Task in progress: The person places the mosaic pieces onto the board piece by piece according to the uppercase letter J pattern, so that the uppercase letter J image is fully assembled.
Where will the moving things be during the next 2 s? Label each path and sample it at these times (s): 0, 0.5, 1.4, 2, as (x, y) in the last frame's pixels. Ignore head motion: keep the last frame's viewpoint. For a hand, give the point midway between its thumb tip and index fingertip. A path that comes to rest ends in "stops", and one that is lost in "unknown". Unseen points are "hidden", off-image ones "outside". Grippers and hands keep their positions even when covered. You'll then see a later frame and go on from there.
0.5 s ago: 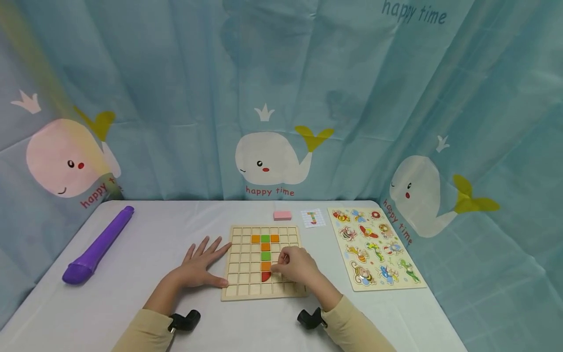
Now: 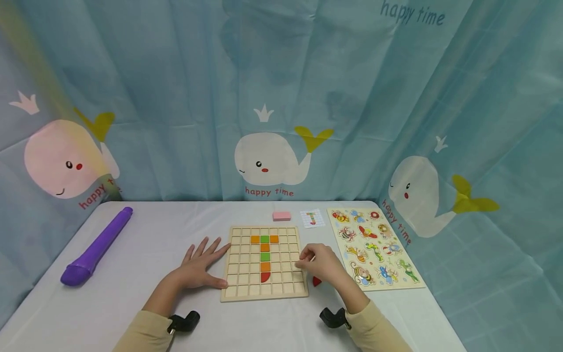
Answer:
red quarter-circle mosaic piece: (317, 282) (316, 283) (287, 263) (258, 274)
right hand: (293, 267) (310, 282) (278, 264) (251, 274)

